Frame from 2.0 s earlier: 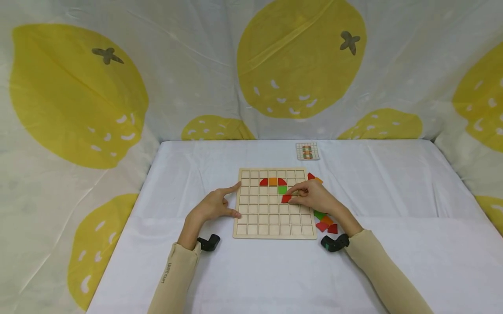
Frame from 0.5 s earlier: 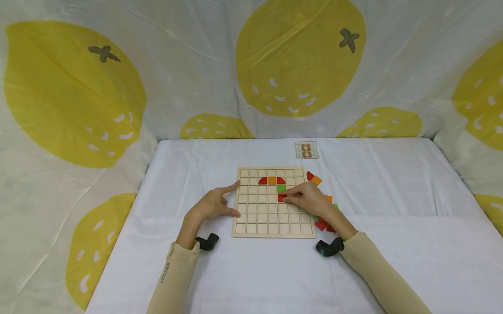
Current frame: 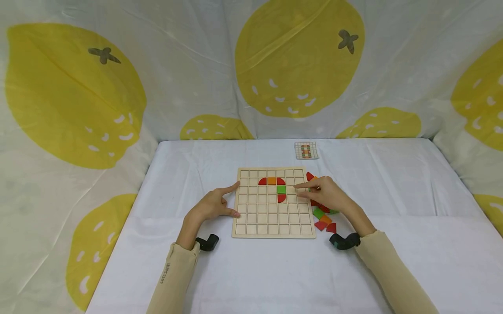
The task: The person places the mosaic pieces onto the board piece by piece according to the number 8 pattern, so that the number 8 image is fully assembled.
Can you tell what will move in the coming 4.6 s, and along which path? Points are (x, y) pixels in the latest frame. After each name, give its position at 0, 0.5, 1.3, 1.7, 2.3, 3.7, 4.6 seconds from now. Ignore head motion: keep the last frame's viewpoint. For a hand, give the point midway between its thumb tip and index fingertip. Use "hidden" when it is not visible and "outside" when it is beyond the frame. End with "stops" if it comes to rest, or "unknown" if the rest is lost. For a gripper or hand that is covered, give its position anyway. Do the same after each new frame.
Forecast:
orange square tile: (316, 181) (316, 181) (316, 181) (316, 181) (319, 180) (317, 180) (284, 195)
right hand: (292, 193) (319, 187) (314, 183) (313, 182) (316, 182) (314, 181) (280, 197)

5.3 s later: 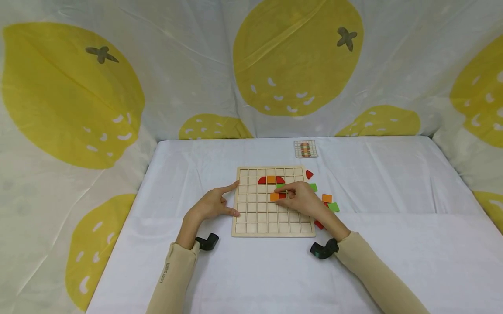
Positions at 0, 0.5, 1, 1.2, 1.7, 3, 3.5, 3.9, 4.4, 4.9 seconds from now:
right hand: (270, 199) (268, 198) (267, 198) (267, 198) (267, 197) (304, 178) (308, 177) (309, 179) (309, 188) (309, 186)

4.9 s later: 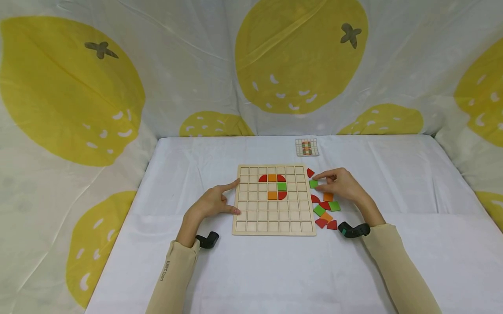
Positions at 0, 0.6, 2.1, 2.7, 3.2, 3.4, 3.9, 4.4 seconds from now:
green square tile: (314, 184) (314, 182) (279, 187) (264, 186) stops
right hand: (310, 185) (313, 185) (275, 189) (260, 187) stops

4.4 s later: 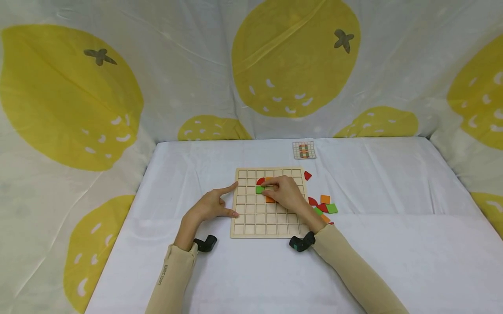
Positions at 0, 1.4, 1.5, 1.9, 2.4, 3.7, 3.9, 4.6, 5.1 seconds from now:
red quarter-circle tile: (307, 175) (307, 175) (307, 175) (307, 175) (307, 174) (299, 171) (288, 174) (265, 193) (261, 198)
right hand: (256, 189) (305, 171) (305, 172) (304, 176) (304, 177) (296, 173) (285, 177) (262, 194) (257, 200)

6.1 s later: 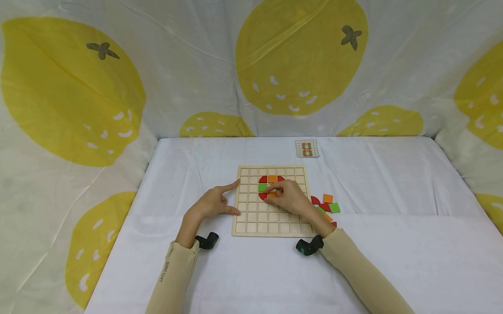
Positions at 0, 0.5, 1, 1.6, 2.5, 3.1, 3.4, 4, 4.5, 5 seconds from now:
orange square tile: (328, 198) (328, 198) (328, 198) (328, 198) (328, 198) (322, 198) (323, 199) (320, 195) stops
right hand: (259, 198) (261, 197) (286, 184) (321, 190) (333, 205) (325, 205) (327, 208) (324, 209) (324, 205) (319, 205)

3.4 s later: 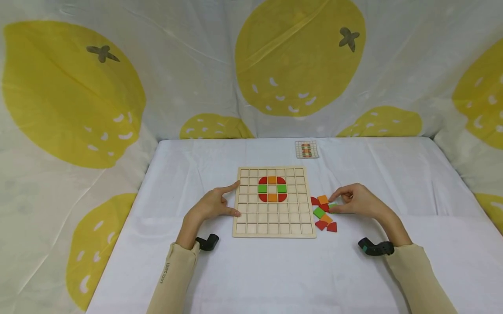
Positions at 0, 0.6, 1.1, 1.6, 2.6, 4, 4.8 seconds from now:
red quarter-circle tile: (325, 208) (325, 207) (325, 203) (325, 202) (327, 198) (298, 202) (285, 207)
orange square tile: (323, 200) (320, 196) (319, 195) (317, 193) stops
right hand: (326, 209) (324, 210) (324, 205) (318, 206) (324, 200) (293, 205) (280, 209)

